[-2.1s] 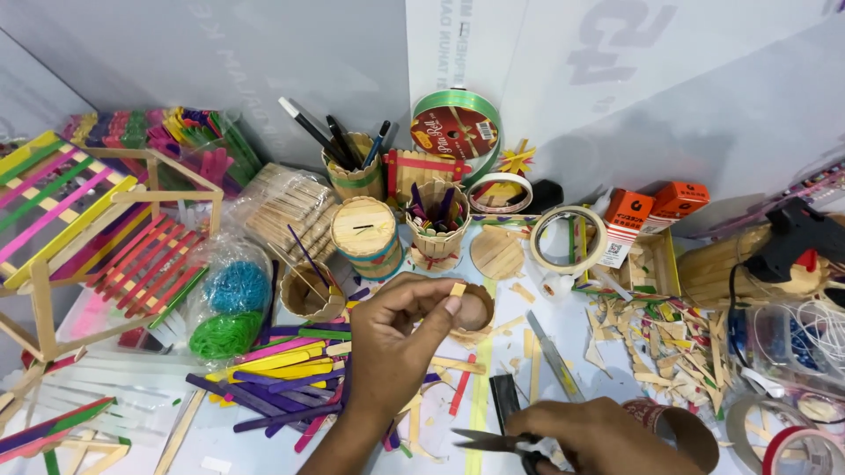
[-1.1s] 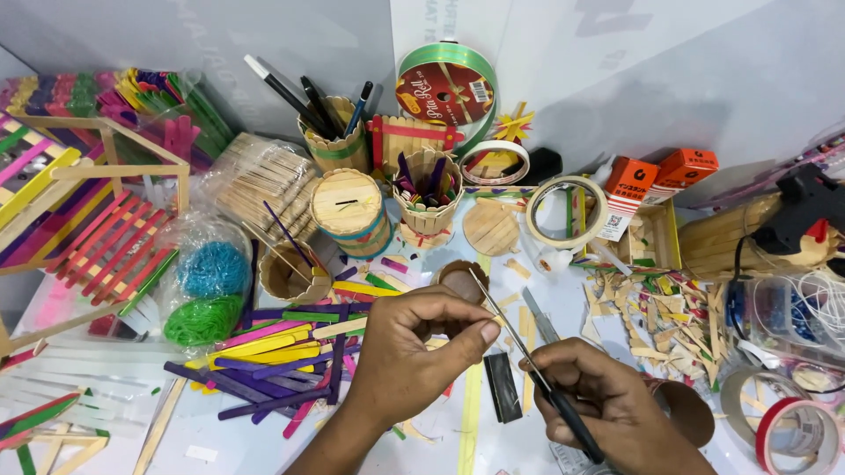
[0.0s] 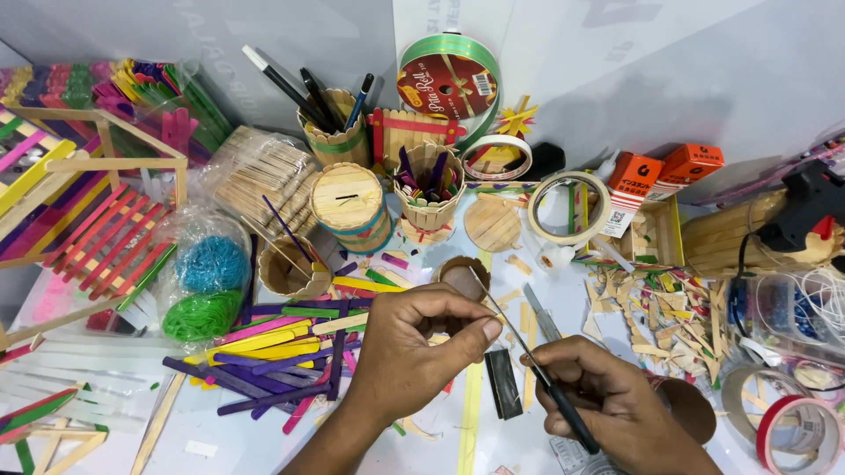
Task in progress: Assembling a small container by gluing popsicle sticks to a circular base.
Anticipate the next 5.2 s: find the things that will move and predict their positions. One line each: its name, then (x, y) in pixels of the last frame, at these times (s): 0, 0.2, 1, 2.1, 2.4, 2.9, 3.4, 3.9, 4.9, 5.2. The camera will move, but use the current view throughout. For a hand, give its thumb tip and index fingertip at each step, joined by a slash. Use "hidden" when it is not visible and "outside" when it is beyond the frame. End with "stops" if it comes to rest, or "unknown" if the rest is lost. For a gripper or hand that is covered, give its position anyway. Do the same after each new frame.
black-handled scissors: (537, 368) (537, 369) (548, 370) (539, 370) (525, 393) (476, 415) stops
short plain popsicle stick piece: (499, 319) (500, 320) (498, 320) (501, 324) (474, 336) (498, 309) (527, 327) (528, 305) (489, 334) (487, 332)
small round popsicle-stick container with red cardboard core: (463, 280) (463, 280) (463, 280) (463, 280) (463, 280) (463, 280) (463, 280) (468, 282) (484, 324) (484, 325)
left hand: (496, 326)/(496, 325) (497, 326)/(496, 324) (496, 325)/(495, 326) (498, 328)/(494, 330) (472, 338)/(468, 336) (500, 314)/(489, 306) (510, 322)/(502, 318) (438, 313)/(460, 301) (478, 332)/(483, 333) (480, 333)/(476, 339)
right hand: (544, 417)/(532, 360) (545, 418)/(537, 363) (548, 411)/(541, 358) (540, 422)/(532, 364) (516, 423)/(507, 373) (492, 433)/(477, 408) (549, 334)/(547, 336) (547, 312)/(545, 313) (501, 330)/(496, 329) (496, 330)/(491, 325)

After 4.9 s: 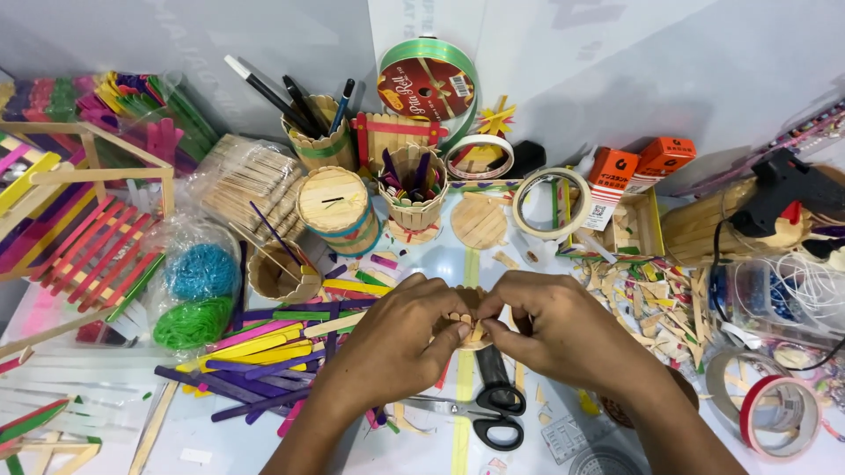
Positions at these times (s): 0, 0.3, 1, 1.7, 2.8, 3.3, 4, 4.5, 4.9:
right hand: (486, 326)/(482, 324) (482, 326)/(477, 321) (481, 342)/(473, 310) (471, 342)/(471, 315) (468, 345)/(466, 319) (470, 344)/(466, 314) (474, 345)/(465, 312) (473, 348)/(469, 315) (477, 364)/(470, 320)

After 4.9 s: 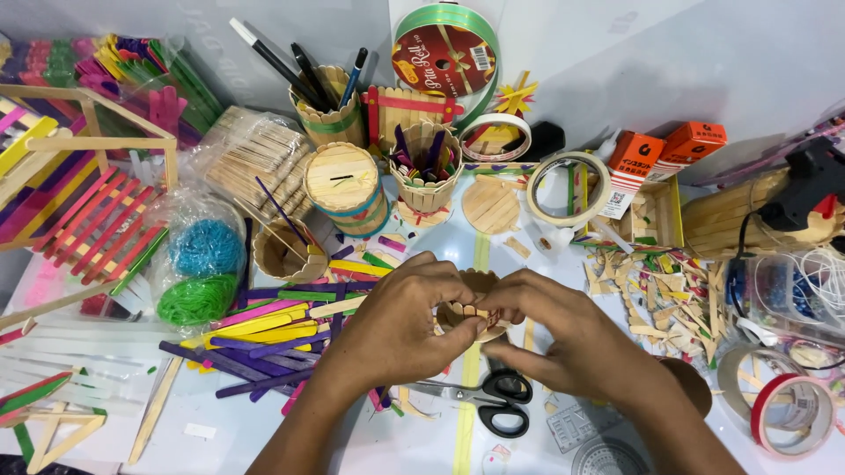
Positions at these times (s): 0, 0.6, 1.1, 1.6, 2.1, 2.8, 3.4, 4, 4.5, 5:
short plain popsicle stick piece: (481, 315) (481, 309) (474, 297) (468, 284) stops
small round popsicle-stick container with red cardboard core: (473, 307) (472, 301) (465, 284) (462, 271) stops
small white glue bottle: (554, 240) (554, 240) (554, 240) (554, 240) (565, 230) (607, 256) (570, 267) stops
left hand: (479, 324)/(478, 319) (482, 318)/(476, 310) (472, 306)/(468, 302) (469, 295)/(464, 288) stops
right hand: (486, 352)/(480, 307) (509, 308)/(488, 286) (620, 251)/(613, 240) (556, 255)/(582, 242) (552, 243)/(580, 240) (615, 267)/(601, 240) (605, 264)/(568, 251) (598, 261)/(563, 251) (620, 254)/(569, 254) (620, 255)/(569, 256)

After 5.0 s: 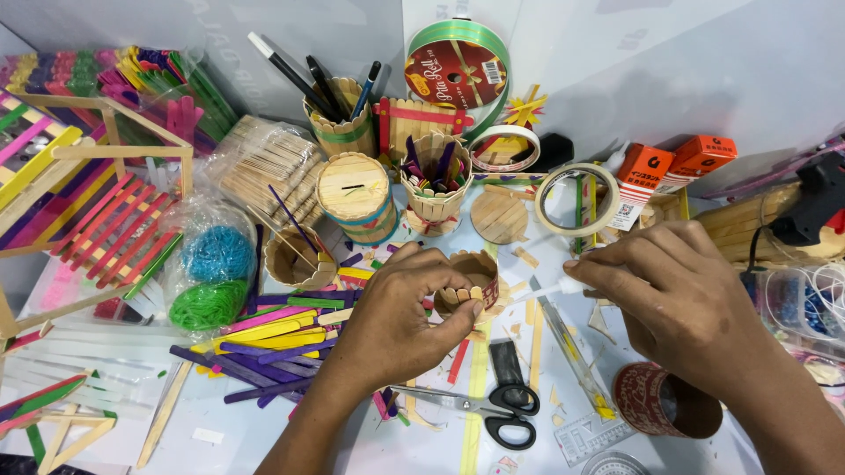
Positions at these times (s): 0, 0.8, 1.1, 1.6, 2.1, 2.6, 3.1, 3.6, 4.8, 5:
short plain popsicle stick piece: (475, 296) (476, 296) (476, 296) (476, 296) (471, 292) (474, 293) (475, 294) (487, 312) hidden hidden
small round popsicle-stick container with red cardboard core: (469, 285) (469, 285) (469, 286) (469, 286) (464, 282) (468, 282) (468, 283) (483, 307) (490, 315) (492, 315)
small white glue bottle: (573, 284) (573, 284) (572, 285) (572, 284) (614, 259) (588, 269) (583, 277) hidden hidden hidden
left hand: (475, 304)/(477, 299) (475, 304)/(473, 302) (474, 305)/(476, 300) (475, 305)/(473, 300) (470, 302)/(475, 291) (473, 304)/(472, 298) (474, 305)/(475, 296) (487, 322)/(482, 324) (497, 337)/(495, 332) (498, 337)/(493, 335)
right hand: (628, 268)/(576, 268) (628, 268)/(577, 268) (637, 269)/(577, 267) (630, 267)/(576, 268) (627, 275)/(614, 244) (577, 283)/(591, 271) (607, 293)/(641, 234) (511, 354)/(508, 288) (497, 348)/(486, 313) (496, 348)/(486, 313)

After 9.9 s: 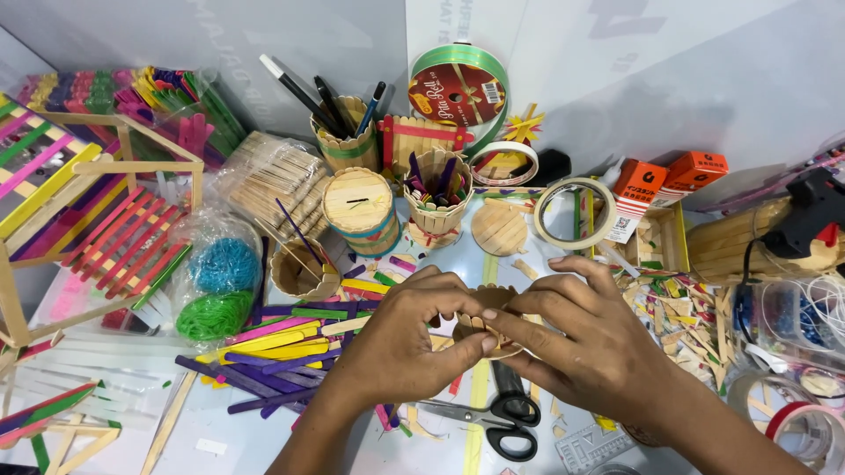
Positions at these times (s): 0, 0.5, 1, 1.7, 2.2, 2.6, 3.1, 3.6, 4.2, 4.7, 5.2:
small round popsicle-stick container with red cardboard core: (490, 322) (489, 322) (489, 321) (488, 322) (490, 321) (494, 325) (502, 323) (506, 295) (514, 297) (512, 300) (506, 296)
small white glue bottle: hidden hidden hidden hidden hidden hidden hidden (582, 289) (586, 290) (585, 287) (633, 284)
left hand: (497, 342)/(492, 331) (496, 339)/(495, 329) (494, 339)/(491, 334) (491, 342)/(489, 335) (497, 343)/(490, 334) (495, 347)/(495, 334) (498, 345)/(503, 332) (487, 321)/(486, 317) stops
right hand: (495, 351)/(487, 320) (492, 350)/(486, 314) (493, 347)/(480, 318) (493, 349)/(482, 319) (496, 352)/(487, 315) (494, 354)/(490, 305) (500, 358)/(498, 316) (660, 275)/(682, 226) (588, 308)/(606, 284) (576, 300)/(588, 282) (615, 304)/(632, 279)

